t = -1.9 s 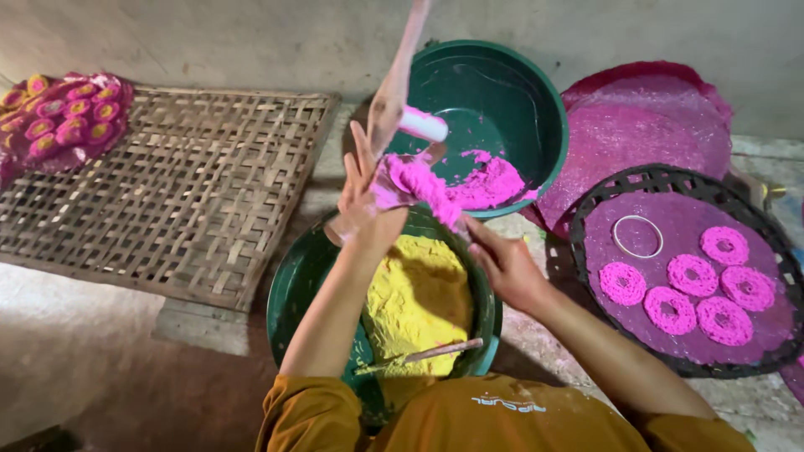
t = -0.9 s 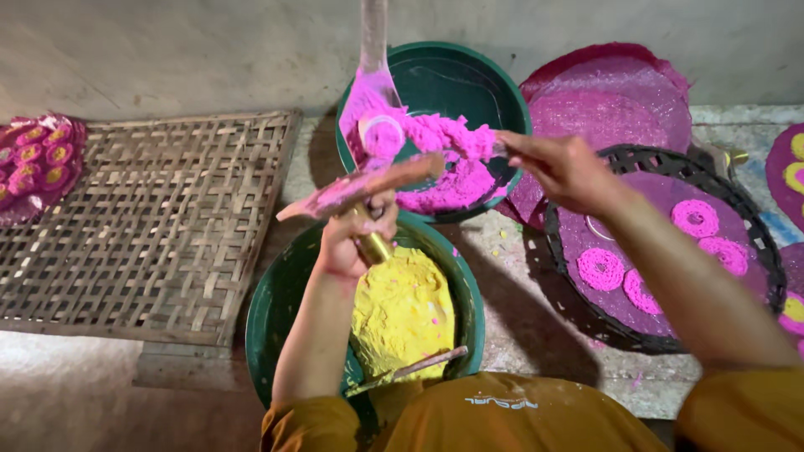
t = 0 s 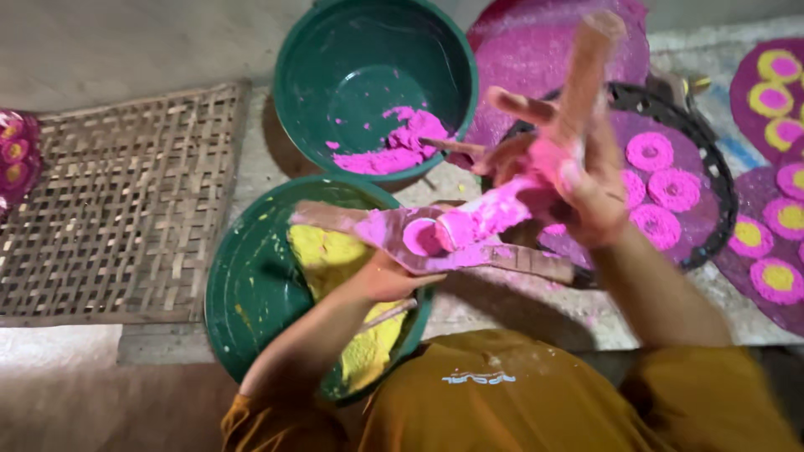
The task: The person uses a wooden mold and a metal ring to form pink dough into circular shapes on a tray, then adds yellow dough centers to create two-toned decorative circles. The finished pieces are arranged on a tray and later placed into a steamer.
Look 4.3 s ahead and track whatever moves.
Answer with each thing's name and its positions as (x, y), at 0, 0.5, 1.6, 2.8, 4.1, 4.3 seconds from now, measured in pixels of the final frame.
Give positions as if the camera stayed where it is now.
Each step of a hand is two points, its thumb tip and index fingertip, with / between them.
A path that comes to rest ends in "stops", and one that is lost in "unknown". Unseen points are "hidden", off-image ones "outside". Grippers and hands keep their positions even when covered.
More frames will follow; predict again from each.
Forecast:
pink-stained wooden dough press: (484, 220) (657, 285) outside (703, 200) (630, 160) (642, 163)
round black lattice tray with purple liner: (628, 182) (628, 182) (598, 195) (676, 135) stops
left hand: (460, 270)/(464, 235) (656, 306)/(650, 284) (546, 260)/(517, 244) (608, 143)/(646, 101) (535, 122)/(550, 118) (549, 130)/(559, 126)
right hand: (561, 177)/(534, 90) (715, 306)/(732, 238) outside/(784, 255) (767, 216)/(714, 255) (676, 170)/(685, 203) (688, 170)/(701, 213)

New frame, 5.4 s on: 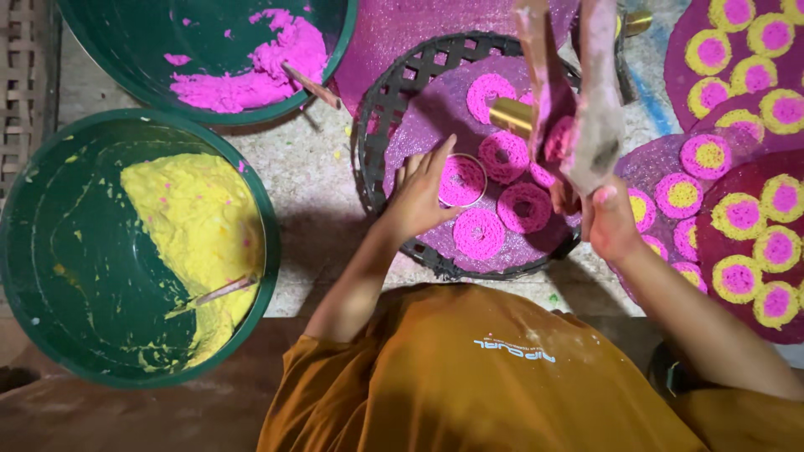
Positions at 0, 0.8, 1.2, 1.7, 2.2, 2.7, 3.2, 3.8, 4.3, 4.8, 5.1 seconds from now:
pink-stained wooden dough press: (572, 132) (675, 173) (676, 173) (709, 204) (729, 218) (740, 185) (775, 248) (752, 281) (654, 215) (533, 179) (519, 189)
metal ring: (460, 180) (467, 190) (467, 190) (467, 190) (467, 190) (467, 190) (484, 204) (487, 207) (500, 208) stops
round black lattice tray with purple liner: (475, 157) (499, 159) (508, 165) (546, 158) (513, 168) (519, 171) (543, 177) stops
left hand: (460, 211)/(447, 137) (382, 113)/(381, 81) (387, 211)/(382, 185) (435, 226)/(406, 196) (391, 197)/(376, 177) (401, 205)/(397, 186) (520, 273)/(542, 246) (506, 250)/(511, 211) (517, 226)/(496, 160) (407, 98)/(443, 119) (396, 118)/(426, 138)
right hand: (614, 196)/(561, 186) (689, 246)/(628, 209) (691, 240)/(626, 216) (717, 273)/(643, 239) (695, 279)/(658, 253) (714, 234)/(686, 201) (736, 313)/(729, 259) (726, 338)/(694, 291) (666, 287)/(619, 247) (587, 191)/(591, 241) (563, 200)/(574, 245)

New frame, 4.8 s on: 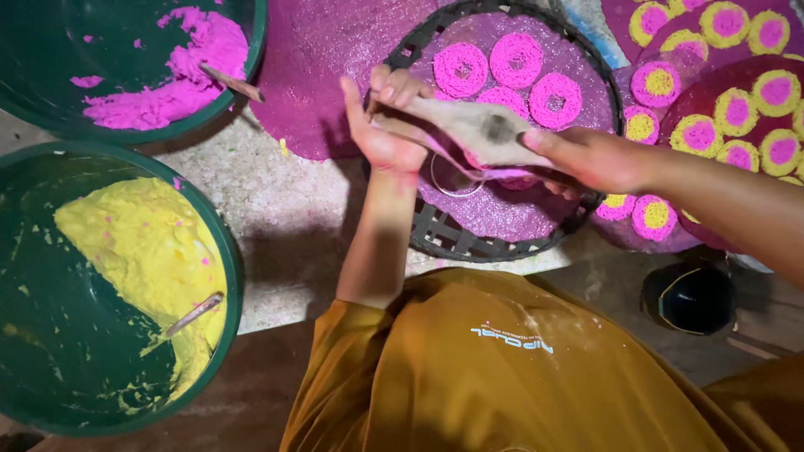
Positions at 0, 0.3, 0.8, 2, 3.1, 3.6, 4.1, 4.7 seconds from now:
pink-stained wooden dough press: (480, 136) (470, 149) (466, 132) (533, 96) (634, 153) (664, 161) (544, 44) outside
metal ring: (457, 171) (457, 171) (457, 171) (457, 171) (469, 172) (511, 217) (357, 247) (328, 262)
left hand: (337, 79)/(376, 92) (334, 103)/(367, 117) (334, 71)/(372, 89) (436, 173)/(413, 135) (488, 197)/(445, 141) (518, 249)/(502, 179) (389, 257)/(319, 234) (354, 270)/(290, 241)
right hand: (535, 137)/(552, 187) (513, 150)/(536, 195) (510, 142)/(516, 159) (585, 125)/(558, 148) (665, 201)/(613, 197) (694, 218)/(639, 194) (567, 113)/(547, 121) outside

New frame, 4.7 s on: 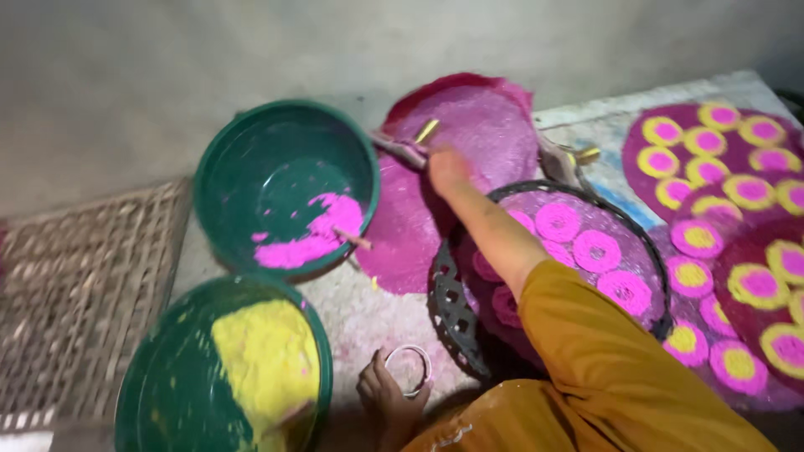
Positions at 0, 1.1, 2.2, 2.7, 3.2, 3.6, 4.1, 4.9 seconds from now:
yellow-stained wooden dough press: (560, 163) (580, 123) outside outside outside outside outside (82, 424)
yellow dough spatula: (286, 424) (286, 424) (286, 424) (286, 424) (221, 356) (136, 368) (168, 369) (211, 335)
metal ring: (406, 370) hidden hidden (332, 391) stops
left hand: (429, 381)/(377, 345) (476, 351)/(440, 308) outside outside outside outside outside (136, 441)/(123, 429)
right hand: (433, 158)/(431, 152) (623, 165)/(628, 168) outside (226, 420)/(222, 382) (192, 373)/(203, 364) (111, 386)/(98, 377) (175, 385)/(124, 391) (193, 367)/(168, 356)

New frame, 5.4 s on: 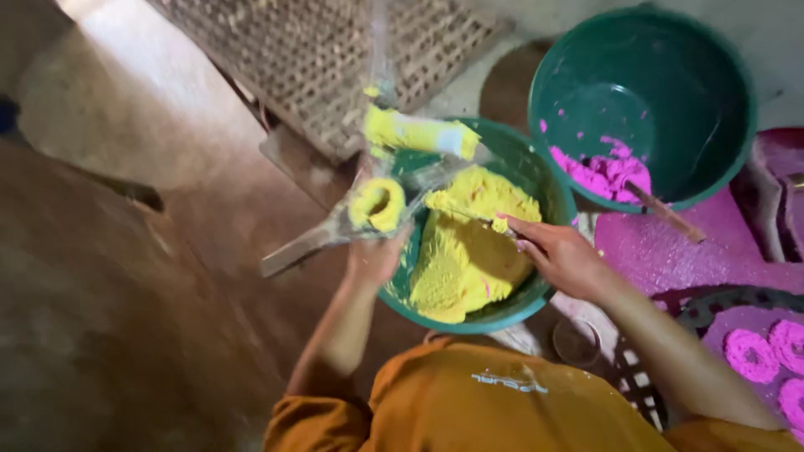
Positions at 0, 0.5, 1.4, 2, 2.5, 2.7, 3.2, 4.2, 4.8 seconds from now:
yellow-stained wooden dough press: (383, 188) (374, 228) (429, 226) (436, 224) (407, 201) (409, 182) (426, 169) outside outside
yellow dough spatula: (477, 217) (474, 239) (500, 230) (488, 235) (462, 191) (457, 226) (471, 221) (522, 316) (522, 316)
left hand: (408, 223)/(402, 198) (389, 222)/(372, 196) (441, 243)/(427, 187) (440, 240)/(433, 196) (422, 204)/(407, 171) (425, 193)/(395, 153) (438, 190)/(422, 150) outside outside
right hand: (519, 246)/(506, 217) (501, 255)/(477, 233) (548, 238)/(533, 222) (550, 257)/(532, 243) (525, 233)/(506, 197) (486, 262)/(475, 230) (500, 255)/(496, 230) outside outside

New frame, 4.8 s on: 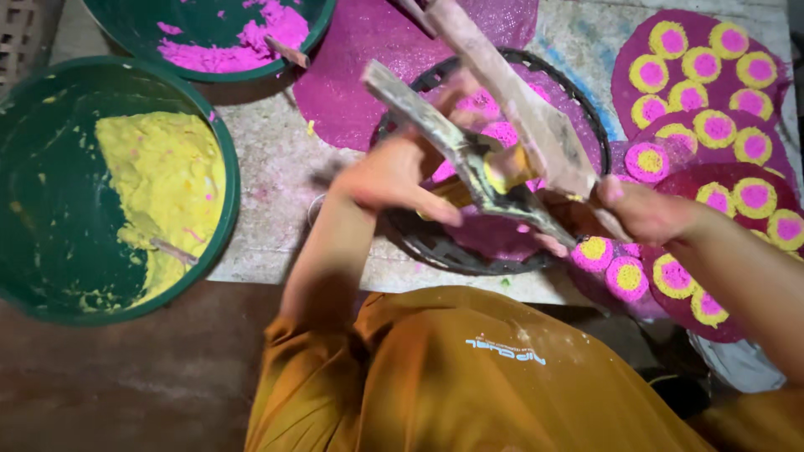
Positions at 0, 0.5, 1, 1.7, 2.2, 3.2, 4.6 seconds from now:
yellow-stained wooden dough press: (515, 157) (498, 151) (488, 129) (479, 96) (595, 143) (503, 157) (524, 194)
round black lattice tray with purple liner: (496, 163) (496, 163) (496, 163) (496, 163) (504, 182) (485, 150) (485, 150)
left hand: (468, 206)/(492, 97) (410, 83)/(424, 87) (403, 53)/(421, 57) (395, 25)/(410, 31) (427, 218)/(377, 182) (401, 76)/(439, 85) (446, 112)/(467, 131)
right hand: (600, 185)/(533, 207) (551, 174)/(553, 218) (538, 155)/(529, 190) (523, 123)/(526, 156) (649, 198)/(594, 174) (551, 172)/(545, 218) (563, 217)/(567, 255)

